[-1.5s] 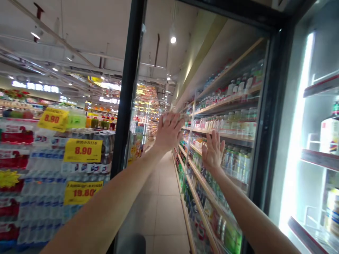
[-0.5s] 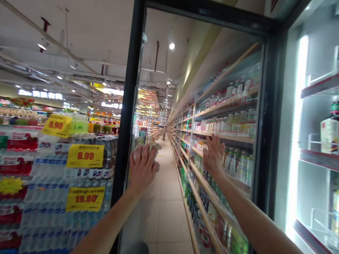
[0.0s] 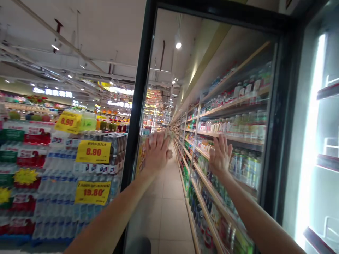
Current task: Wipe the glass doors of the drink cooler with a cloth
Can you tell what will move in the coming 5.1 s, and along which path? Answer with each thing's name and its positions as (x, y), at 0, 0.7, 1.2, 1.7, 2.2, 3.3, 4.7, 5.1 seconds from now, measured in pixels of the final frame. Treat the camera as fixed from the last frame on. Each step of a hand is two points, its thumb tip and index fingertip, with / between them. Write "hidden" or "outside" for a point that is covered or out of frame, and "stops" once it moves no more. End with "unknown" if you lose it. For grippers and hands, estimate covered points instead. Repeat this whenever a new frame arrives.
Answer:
small pale cleaning cloth: (161, 140) (197, 148) (191, 141) (172, 126) (185, 158) (184, 140) (207, 181) (204, 183)
framed glass cooler door: (202, 152) (200, 153) (198, 153) (196, 149) (198, 150) (195, 154) (191, 161) (190, 163)
left hand: (171, 154)/(171, 142) (197, 155)/(204, 146) (195, 153)/(200, 143) (184, 148)/(188, 136) (181, 163)/(188, 154) (179, 152)/(185, 135) (162, 168)/(166, 153) (161, 169)/(164, 155)
right hand: (211, 149)/(214, 136) (214, 150)/(215, 137) (214, 150)/(214, 137) (214, 149)/(214, 137) (214, 149)/(215, 137) (176, 156)/(178, 142) (201, 186)/(206, 174) (200, 191)/(204, 177)

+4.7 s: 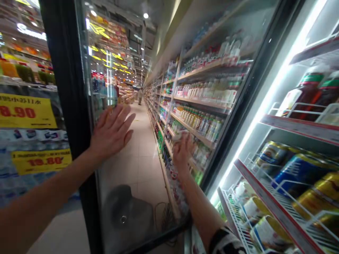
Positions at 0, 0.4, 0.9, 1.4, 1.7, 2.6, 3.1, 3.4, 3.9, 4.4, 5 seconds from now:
small pale cleaning cloth: (180, 138) (177, 140) (183, 139) (196, 138) (191, 137) (177, 125) (157, 135) (182, 130) (172, 136) (170, 136) (187, 128)
framed glass cooler door: (167, 120) (167, 122) (167, 121) (169, 123) (166, 126) (167, 122) (164, 126) (166, 124) (165, 121) (165, 124) (165, 119)
left hand: (132, 127)/(136, 110) (131, 129)/(133, 112) (127, 129)/(130, 112) (127, 129)/(130, 113) (128, 131)/(130, 113) stops
right hand: (174, 143)/(180, 133) (173, 146)/(178, 135) (177, 146)/(182, 136) (182, 143)/(190, 133) (182, 142)/(189, 134) (169, 133)/(172, 122) (163, 140)/(163, 128) (175, 137)/(181, 126) (172, 144)/(173, 133) (175, 142)/(177, 131) (185, 134)/(188, 123)

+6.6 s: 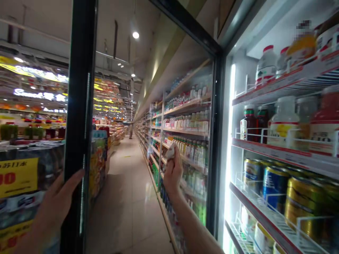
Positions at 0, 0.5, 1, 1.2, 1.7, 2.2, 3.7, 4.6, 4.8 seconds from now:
small pale cleaning cloth: (171, 152) (203, 144) (305, 119) hidden (320, 142) outside (282, 161) (252, 155) (235, 147)
framed glass cooler door: (156, 159) (198, 178) outside (311, 202) (218, 162) stops

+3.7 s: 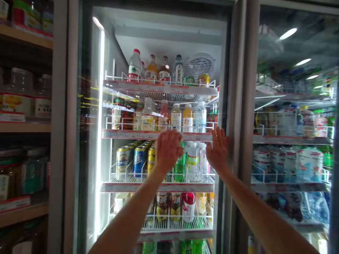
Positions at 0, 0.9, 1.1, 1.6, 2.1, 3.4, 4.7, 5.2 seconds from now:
small pale cleaning cloth: (171, 140) (150, 143) (130, 141) (166, 143) (157, 150) (124, 152) (113, 154) (176, 149)
left hand: (180, 147)/(179, 135) (160, 150)/(158, 138) (147, 145)/(140, 134) (175, 150)/(172, 138) (166, 158)/(163, 147) (145, 157)/(138, 144) (134, 157)/(127, 145) (174, 153)/(168, 136)
right hand: (208, 143)/(212, 130) (209, 144)/(212, 131) (208, 144)/(213, 130) (206, 146)/(210, 132) (195, 153)/(198, 139) (197, 154)/(198, 141) (197, 154)/(197, 141) (185, 161)/(180, 147)

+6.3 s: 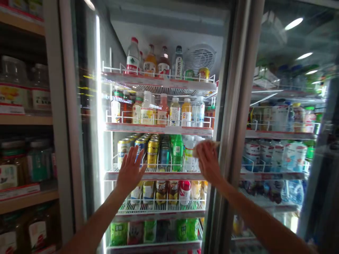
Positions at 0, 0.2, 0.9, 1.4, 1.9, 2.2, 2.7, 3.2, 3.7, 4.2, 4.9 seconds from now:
small pale cleaning cloth: (204, 148) (199, 146) (173, 128) (124, 147) (102, 161) (108, 147) (154, 128) (179, 146) (193, 176) (180, 168) (161, 149)
left hand: (145, 164)/(143, 150) (142, 168)/(143, 154) (116, 174)/(114, 160) (86, 196)/(87, 179) (70, 209)/(72, 188) (79, 206)/(84, 184) (116, 183)/(122, 165) (142, 182)/(145, 167) (147, 183)/(149, 168) (144, 182)/(144, 167) (130, 163)/(124, 149)
right hand: (200, 156)/(196, 145) (198, 153)/(192, 144) (164, 146)/(158, 135) (120, 166)/(108, 156) (98, 183)/(82, 178) (108, 164)/(99, 154) (144, 150)/(144, 138) (175, 161)/(168, 151) (196, 174)/(188, 166) (181, 171)/(173, 162) (161, 156)/(153, 146)

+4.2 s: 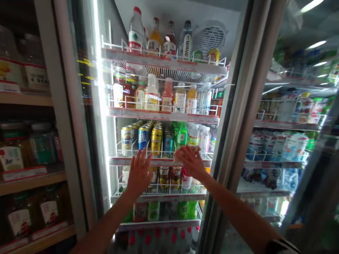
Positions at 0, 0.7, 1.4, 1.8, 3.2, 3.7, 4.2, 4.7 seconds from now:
small pale cleaning cloth: (185, 154) (167, 135) (219, 82) (201, 68) (112, 56) (164, 81) (197, 121) (189, 138)
left hand: (150, 166)/(151, 151) (135, 148)/(130, 134) (127, 122)/(118, 106) (118, 114)/(107, 98) (85, 131)/(81, 117) (127, 124)/(124, 109) (168, 127)/(172, 114) (167, 144)/(169, 131)
right hand: (186, 157)/(179, 148) (167, 141)/(159, 131) (199, 88)/(209, 76) (180, 76)/(186, 60) (108, 79)/(96, 63) (163, 90)/(160, 73) (200, 118)/(195, 106) (191, 142)/(183, 134)

